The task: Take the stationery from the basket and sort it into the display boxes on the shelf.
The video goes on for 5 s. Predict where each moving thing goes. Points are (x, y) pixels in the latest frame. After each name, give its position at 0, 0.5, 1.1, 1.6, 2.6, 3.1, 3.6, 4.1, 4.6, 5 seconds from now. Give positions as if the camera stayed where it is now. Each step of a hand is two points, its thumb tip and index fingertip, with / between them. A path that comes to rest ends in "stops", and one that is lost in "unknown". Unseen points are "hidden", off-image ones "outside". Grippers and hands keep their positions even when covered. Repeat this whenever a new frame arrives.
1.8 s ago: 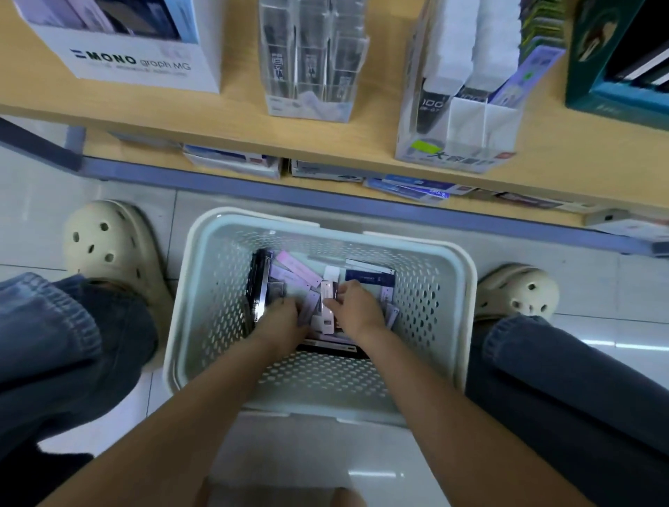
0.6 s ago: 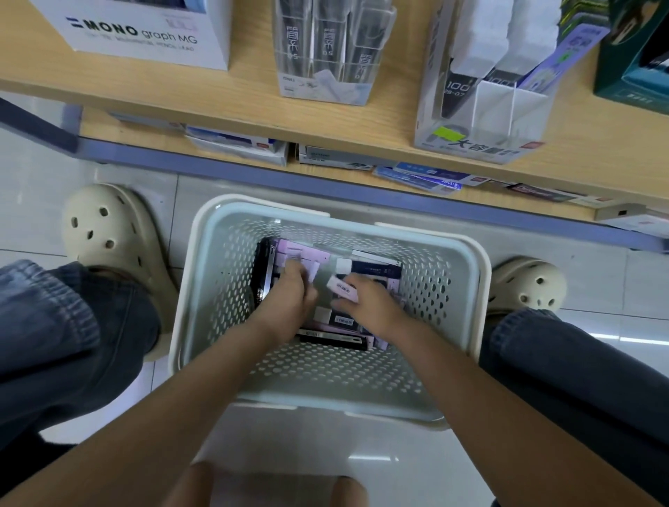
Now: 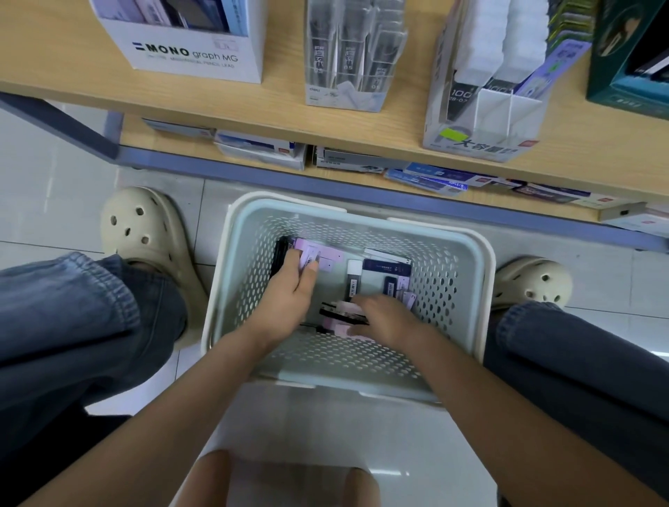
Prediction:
lavender pencil lead case: (308, 258) (281, 260) (177, 198) hidden hidden hidden hidden hidden outside outside
pale pink pencil lead case: (350, 309) (340, 266) (397, 208) (536, 96) outside outside stops
long black boxed pen: (343, 316) (330, 281) (326, 232) hidden hidden hidden hidden hidden hidden outside
left hand: (315, 258)/(315, 273) (303, 265)/(297, 257) (269, 170)/(245, 240) unknown
right hand: (349, 326)/(354, 307) (329, 279)/(335, 277) (390, 222)/(362, 231) (529, 101)/(516, 92) outside outside outside unknown

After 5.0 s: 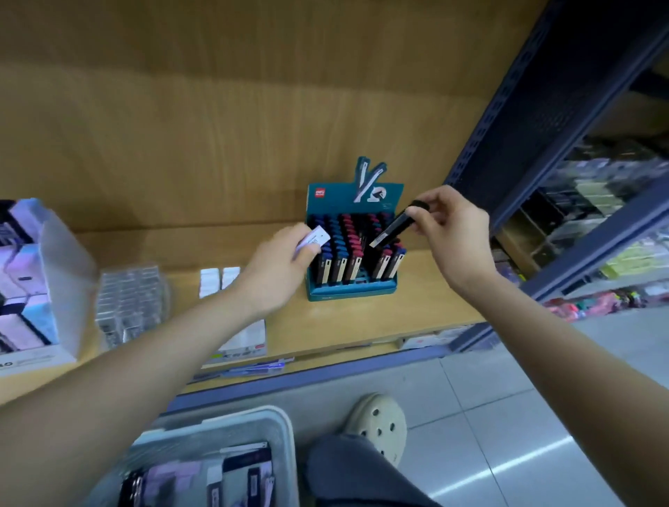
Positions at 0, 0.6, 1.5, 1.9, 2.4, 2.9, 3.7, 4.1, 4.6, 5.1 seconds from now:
lavender pencil lead case: (311, 241) (337, 234) (339, 230) (338, 230) (338, 226) (269, 253) outside outside outside outside
long black boxed pen: (397, 226) (371, 242) (370, 255) (365, 252) (365, 250) hidden hidden hidden hidden hidden
left hand: (315, 240)/(309, 257) (348, 231)/(343, 242) (346, 227)/(342, 233) (345, 227)/(342, 233) (345, 224)/(346, 232) (268, 262)/(261, 258) outside outside outside outside
right hand: (411, 205)/(415, 204) (367, 232)/(369, 226) (364, 244)/(362, 236) (371, 237)/(365, 233) (378, 241)/(364, 226) (280, 251)/(279, 239) outside outside outside outside

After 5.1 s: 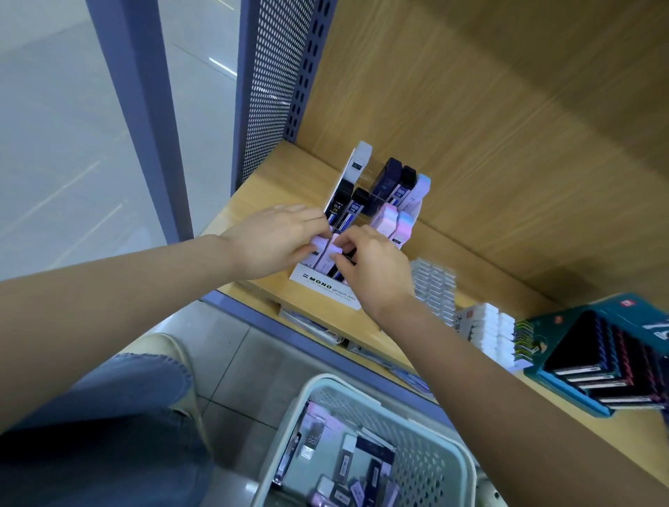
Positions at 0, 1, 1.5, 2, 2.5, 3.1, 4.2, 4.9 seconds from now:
pale pink pencil lead case: hidden outside outside outside outside (361, 467) (519, 471) (583, 387)
white-capped dark lead tube: hidden (339, 493) (339, 493) (339, 493) (337, 497) (363, 442) (543, 451) (523, 378)
pink-purple pencil lead case: hidden hidden hidden hidden hidden hidden (474, 362) (538, 331)
white-capped dark lead tube: hidden (314, 439) (314, 439) (320, 443) (317, 441) (309, 446) (453, 350) (531, 308)
left hand: (316, 245)/(329, 232) (325, 436)/(344, 414) (322, 458)/(316, 424) (325, 450)/(316, 438) (317, 450)/(318, 445) (324, 442)/(323, 453) (485, 346)/(497, 371) (558, 311)/(568, 328)
right hand: (336, 245)/(335, 235) (380, 439)/(375, 423) outside/(341, 469) outside/(336, 478) outside/(340, 501) (348, 449)/(343, 446) (529, 426)/(532, 436) (528, 373)/(535, 375)

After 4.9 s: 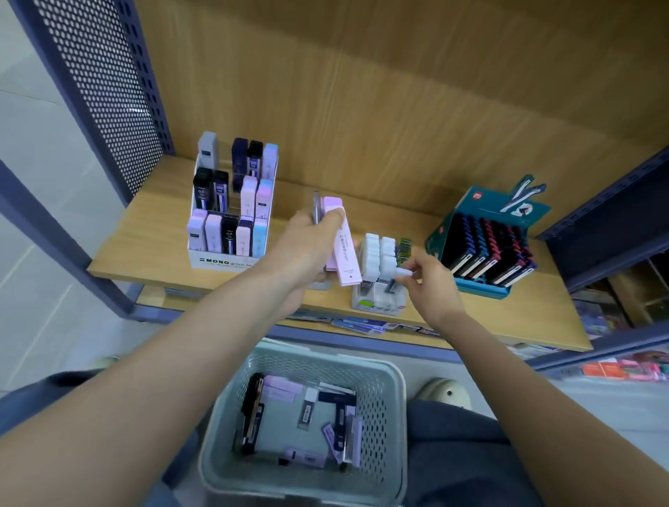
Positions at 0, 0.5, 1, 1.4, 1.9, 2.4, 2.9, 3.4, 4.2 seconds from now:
pale pink pencil lead case: (343, 247) (372, 251) (361, 251) (355, 251) (359, 257) (350, 254) (364, 258) (308, 227) (221, 238)
white-capped dark lead tube: (396, 279) (386, 287) (385, 285) (372, 291) (370, 287) (367, 287) (363, 286) (358, 285) hidden
pink-purple pencil lead case: (332, 225) (357, 226) (345, 228) (340, 228) (343, 234) (333, 223) (309, 234) (218, 225) (98, 206)
white-capped dark lead tube: (318, 209) (344, 213) (334, 213) (328, 212) (332, 218) (323, 214) (297, 213) (201, 207) (72, 185)
left hand: (340, 205)/(350, 215) (364, 210)/(373, 222) (355, 211)/(363, 223) (349, 212)/(356, 222) (351, 219)/(360, 229) (350, 214)/(342, 218) (311, 212)/(313, 212) (216, 204)/(224, 202) (84, 181)/(92, 177)
right hand: (399, 274)/(404, 273) (390, 280)/(390, 278) (393, 278)/(386, 265) (376, 282)/(370, 279) (373, 271)/(377, 263) (342, 251)/(346, 242) (357, 252)/(368, 242) (331, 212)/(328, 215) (238, 230)/(242, 231)

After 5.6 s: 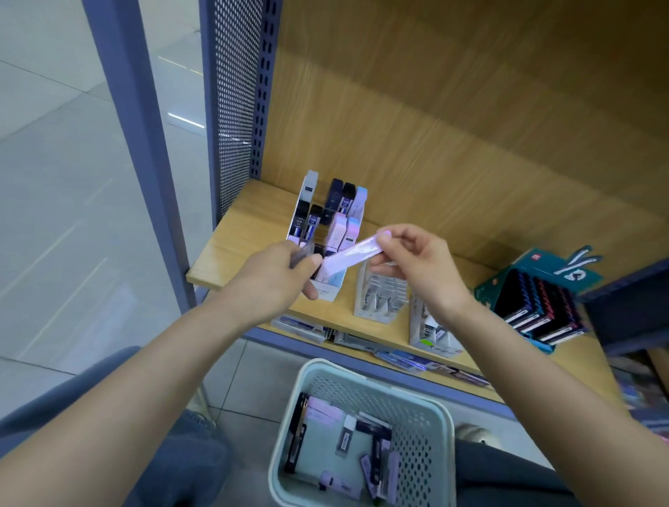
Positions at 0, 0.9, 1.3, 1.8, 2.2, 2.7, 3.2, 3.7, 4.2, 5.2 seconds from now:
pink-purple pencil lead case: (352, 256) (304, 261) (302, 259) stops
white-capped dark lead tube: (303, 254) (241, 218) (237, 217) (245, 217) (276, 249) (362, 293) (446, 314) (456, 328) (444, 332) (445, 331)
left hand: (321, 250)/(319, 264) (249, 208)/(248, 224) (244, 204)/(245, 221) (248, 212)/(254, 219) (273, 255)/(269, 253) (370, 290)/(358, 275) (429, 310)/(433, 302) (440, 317)/(450, 309) (438, 317)/(441, 311) (344, 419)/(349, 400)
right hand: (379, 238)/(373, 240) (306, 254)/(307, 253) (310, 249)/(310, 247) (305, 247)/(300, 249) (299, 259)/(292, 242) (354, 317)/(369, 317) (439, 314)/(455, 308) (466, 318)/(465, 313) (449, 321)/(451, 314) (372, 439)/(368, 414)

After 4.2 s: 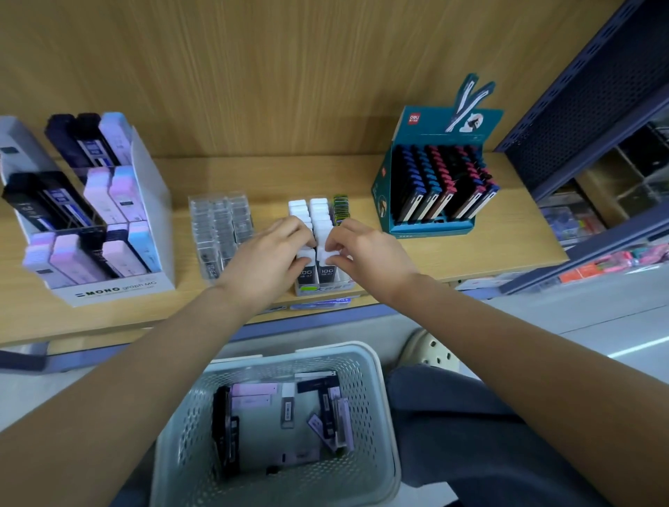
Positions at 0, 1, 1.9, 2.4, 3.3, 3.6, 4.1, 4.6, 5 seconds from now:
white-capped dark lead tube: (287, 406) (287, 406) (293, 400) (295, 402) (262, 413) (264, 411) (200, 416) (242, 346) (331, 258)
long black boxed pen: (221, 425) hidden (234, 396) (227, 407) (194, 434) (174, 424) (103, 443) (12, 466) (26, 331)
purple lead pack with green end: hidden hidden hidden (253, 412) (245, 418) (253, 419) (166, 455) (58, 483) (82, 356)
pink-purple pencil lead case: (252, 401) (252, 401) (252, 401) (252, 401) hidden hidden (149, 428) (57, 417) (90, 296)
left hand: (307, 254)/(310, 244) (249, 412)/(252, 387) (245, 416)/(229, 385) (237, 414)/(234, 414) (210, 405)/(217, 403) (203, 415)/(201, 413) (170, 409)/(147, 411) (111, 372)/(76, 429) (147, 266)/(92, 323)
right hand: (324, 252)/(326, 242) (298, 411)/(291, 384) (286, 408)/(291, 381) (297, 406)/(294, 397) (254, 425)/(263, 403) (261, 421)/(266, 399) (177, 438)/(164, 422) (229, 324)/(227, 352) (333, 244)/(338, 231)

